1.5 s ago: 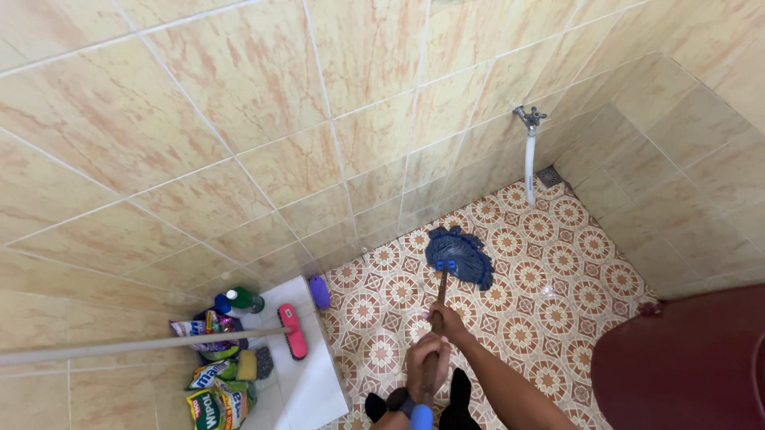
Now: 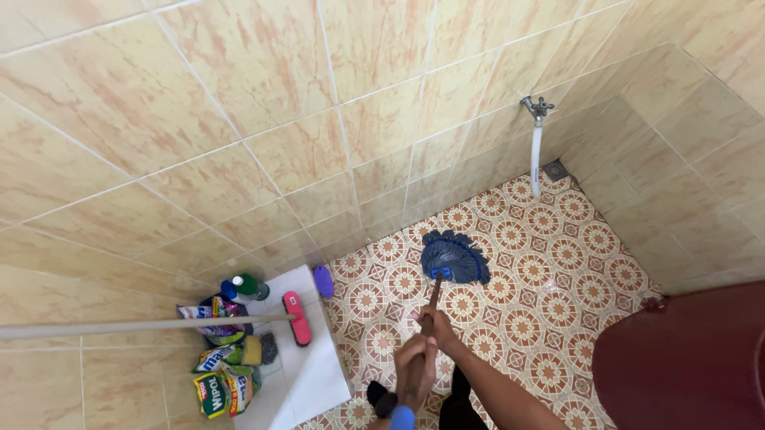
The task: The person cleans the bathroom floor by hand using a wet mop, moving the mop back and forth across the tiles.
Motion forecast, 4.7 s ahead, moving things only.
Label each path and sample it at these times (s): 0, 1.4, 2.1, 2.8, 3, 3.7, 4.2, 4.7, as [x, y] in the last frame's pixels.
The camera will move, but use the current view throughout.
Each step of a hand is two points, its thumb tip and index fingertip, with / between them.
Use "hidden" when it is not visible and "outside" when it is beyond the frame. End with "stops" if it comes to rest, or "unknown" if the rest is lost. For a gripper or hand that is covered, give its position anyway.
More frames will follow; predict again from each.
blue string mop with wooden handle: [432, 307] [411, 301] [402, 300] [384, 301] [389, 304] [393, 300] [390, 302] [407, 306]
left hand: [432, 340]/[431, 357] [411, 341]/[411, 355] [406, 336]/[407, 347] [378, 316]/[374, 335] [389, 312]/[385, 328] [392, 309]/[387, 326] [388, 313]/[383, 330] [412, 324]/[411, 335]
right hand: [411, 311]/[416, 318] [388, 313]/[400, 312] [387, 314]/[391, 306] [439, 305]/[441, 286] [433, 304]/[434, 285] [436, 297]/[435, 281] [478, 268]/[478, 253] [452, 326]/[442, 298]

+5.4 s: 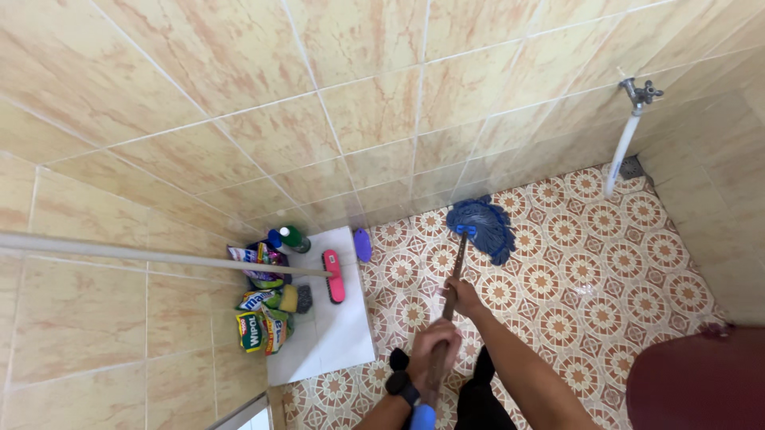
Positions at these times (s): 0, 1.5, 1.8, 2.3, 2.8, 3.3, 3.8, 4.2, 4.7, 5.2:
blue string mop with wooden handle: [454, 287] [423, 286] [413, 288] [448, 278] [480, 288] [498, 278] [520, 279] [540, 277] [569, 282] [572, 294]
left hand: [458, 334]/[455, 342] [413, 334]/[408, 349] [389, 327]/[385, 339] [432, 318]/[427, 327] [466, 327]/[464, 332] [481, 315]/[478, 319] [512, 322]/[502, 331] [536, 307]/[526, 313] [569, 319]/[552, 325] [565, 319]/[549, 321]
right hand: [429, 289]/[438, 288] [402, 292]/[412, 297] [394, 295]/[402, 297] [429, 282]/[435, 283] [459, 289]/[460, 291] [475, 283]/[475, 282] [494, 282]/[497, 283] [505, 276]/[513, 279] [532, 283]/[536, 281] [533, 288]/[538, 288]

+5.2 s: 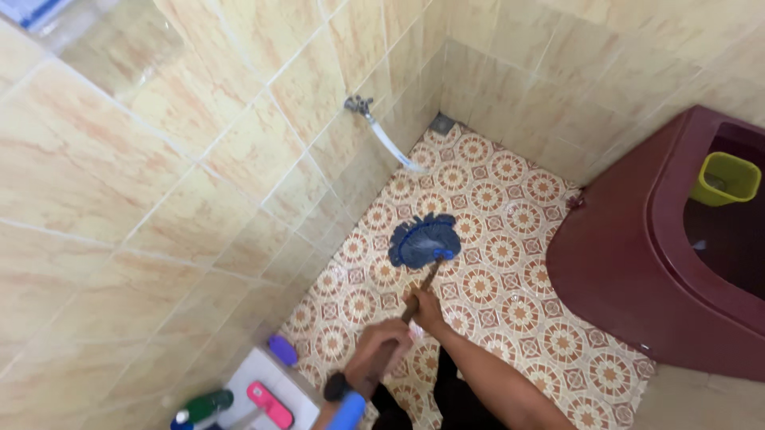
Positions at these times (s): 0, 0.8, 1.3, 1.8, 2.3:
blue string mop with wooden handle: [421, 293] [418, 304] [438, 301] [432, 307] [449, 300]
left hand: [411, 337]/[403, 347] [405, 353]/[397, 359] [429, 367]/[421, 373] [418, 356]/[409, 361] [436, 357]/[431, 357]
right hand: [404, 299]/[408, 297] [402, 309]/[407, 304] [418, 308]/[428, 307] [415, 309]/[423, 308] [432, 304]/[438, 299]

